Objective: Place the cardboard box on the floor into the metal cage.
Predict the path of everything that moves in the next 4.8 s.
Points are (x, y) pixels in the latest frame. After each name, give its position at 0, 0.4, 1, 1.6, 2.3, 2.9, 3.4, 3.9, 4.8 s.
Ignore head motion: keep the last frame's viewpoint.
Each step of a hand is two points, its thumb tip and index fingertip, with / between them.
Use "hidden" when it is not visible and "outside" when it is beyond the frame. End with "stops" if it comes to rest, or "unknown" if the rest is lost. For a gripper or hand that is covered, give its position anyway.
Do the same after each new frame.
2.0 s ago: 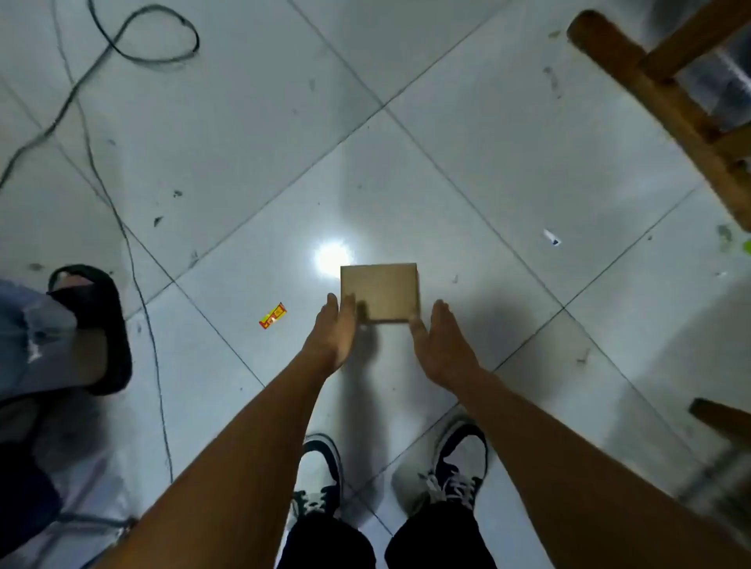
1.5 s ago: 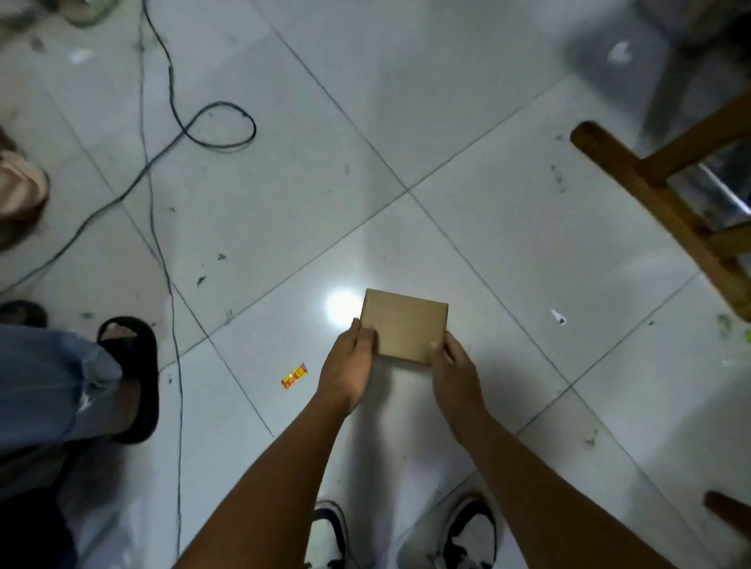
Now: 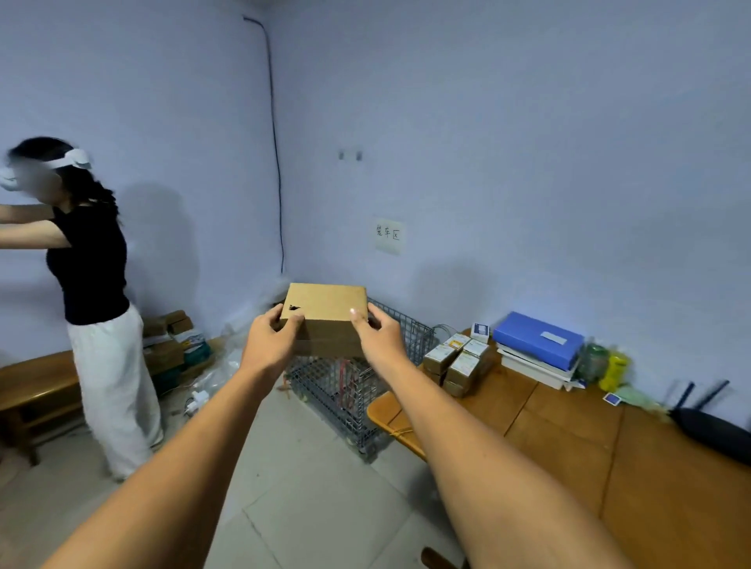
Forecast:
small plain cardboard box: (325, 317) (350, 304) (325, 265) (304, 246) (317, 229) (320, 223) (302, 216) (303, 218) (323, 218)
left hand: (299, 310)/(299, 302) (322, 297)/(322, 289) (303, 257)/(303, 253) (284, 239)/(282, 240) (300, 225)/(295, 227) (307, 219)/(302, 223) (292, 214)/(289, 215) (294, 221)/(291, 219) (319, 226)/(318, 223)
right hand: (354, 309)/(361, 301) (377, 295)/(384, 288) (349, 257)/(359, 256) (325, 240)/(336, 241) (333, 223)/(339, 224) (335, 220)/(340, 221) (317, 214)/(323, 214) (314, 220)/(319, 220) (333, 226)/(339, 227)

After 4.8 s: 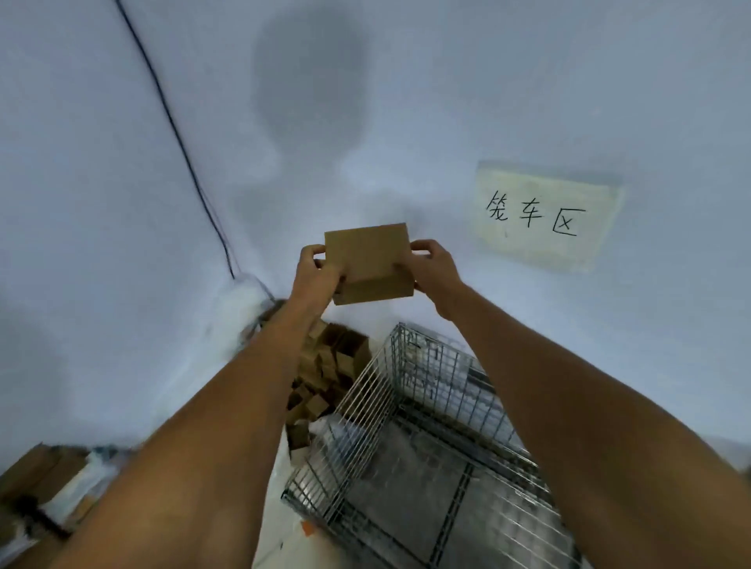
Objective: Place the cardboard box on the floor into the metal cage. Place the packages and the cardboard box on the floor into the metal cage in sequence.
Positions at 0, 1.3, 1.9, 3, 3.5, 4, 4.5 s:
small plain cardboard box: (370, 263) (428, 357) (421, 414) (408, 407) stops
left hand: (343, 268)/(330, 253) (411, 361)/(407, 348) (409, 419)/(408, 404) (417, 403)/(415, 402) (420, 281)/(413, 278) (353, 235)/(345, 230) (165, 293)/(153, 295)
right hand: (397, 263)/(407, 254) (443, 361)/(450, 357) (429, 428)/(435, 423) (426, 406)/(436, 410) (434, 289)/(444, 289) (387, 232)/(404, 225) (235, 279)/(250, 266)

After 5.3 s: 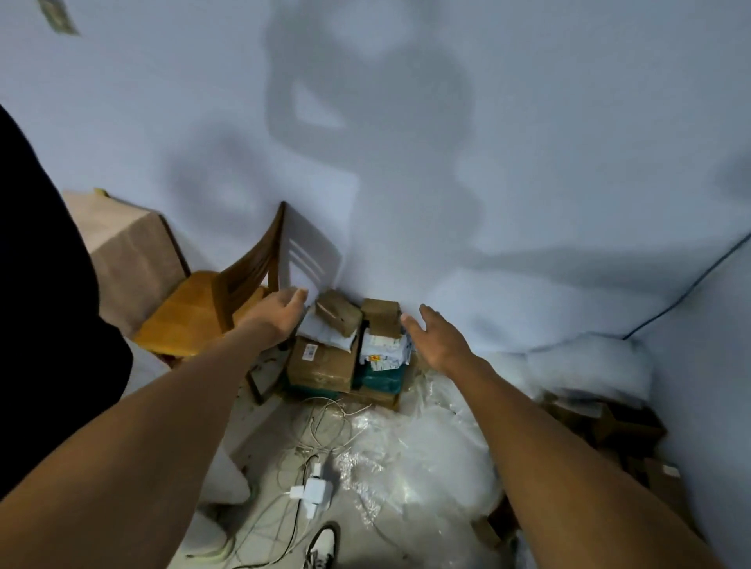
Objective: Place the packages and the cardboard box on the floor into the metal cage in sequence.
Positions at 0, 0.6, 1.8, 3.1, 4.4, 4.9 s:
narrow printed cardboard box: (338, 312) (338, 312) (342, 301) outside outside outside
left hand: (304, 285)/(304, 296) (324, 265)/(323, 273) (332, 301)/(322, 293) outside outside outside
right hand: (404, 314)/(421, 303) (375, 279)/(385, 283) (360, 300)/(366, 300) outside outside outside

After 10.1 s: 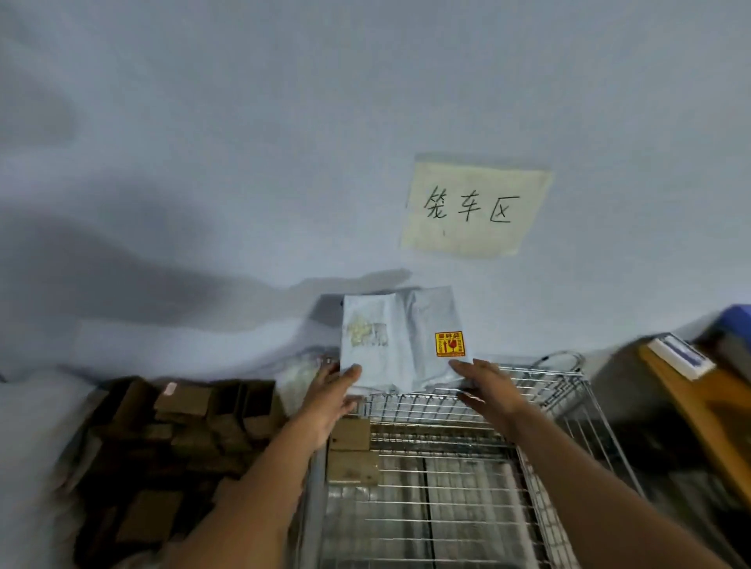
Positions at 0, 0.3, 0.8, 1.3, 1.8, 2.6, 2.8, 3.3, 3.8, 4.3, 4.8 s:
white mailer with yellow sticker: (402, 341) (448, 412) (382, 507) (358, 519) stops
left hand: (360, 370)/(350, 365) (417, 437)/(407, 433) (363, 537)/(357, 532) (346, 554)/(325, 532) (376, 440)/(366, 432) (107, 218)/(95, 206) outside unknown
right hand: (451, 369)/(456, 372) (488, 438)/(488, 437) (408, 532)/(410, 529) (381, 558)/(380, 547) (394, 437)/(398, 443) (221, 210)/(250, 198) (74, 244)/(116, 224) unknown

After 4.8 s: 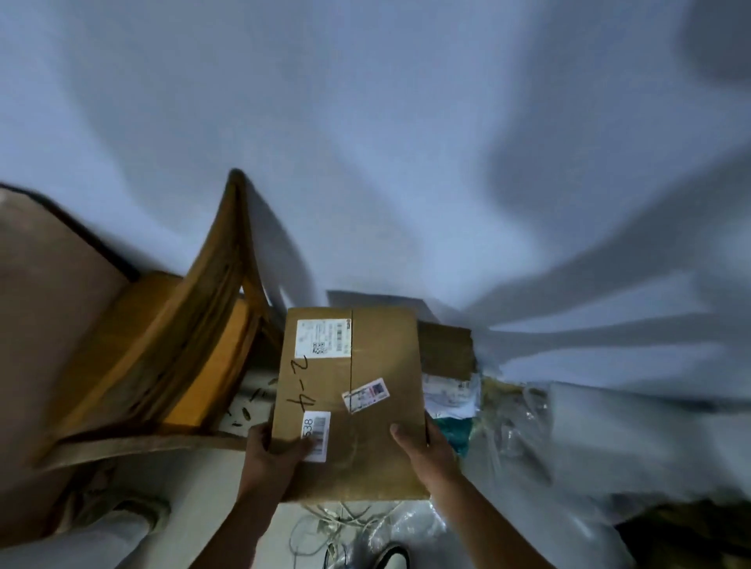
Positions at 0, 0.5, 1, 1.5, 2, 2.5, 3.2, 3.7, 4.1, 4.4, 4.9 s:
large labeled cardboard box marked 2-4: (351, 401) outside hidden hidden hidden outside outside hidden hidden hidden hidden
left hand: (319, 440)/(283, 426) outside/(556, 403) unknown
right hand: (393, 432)/(399, 418) outside unknown

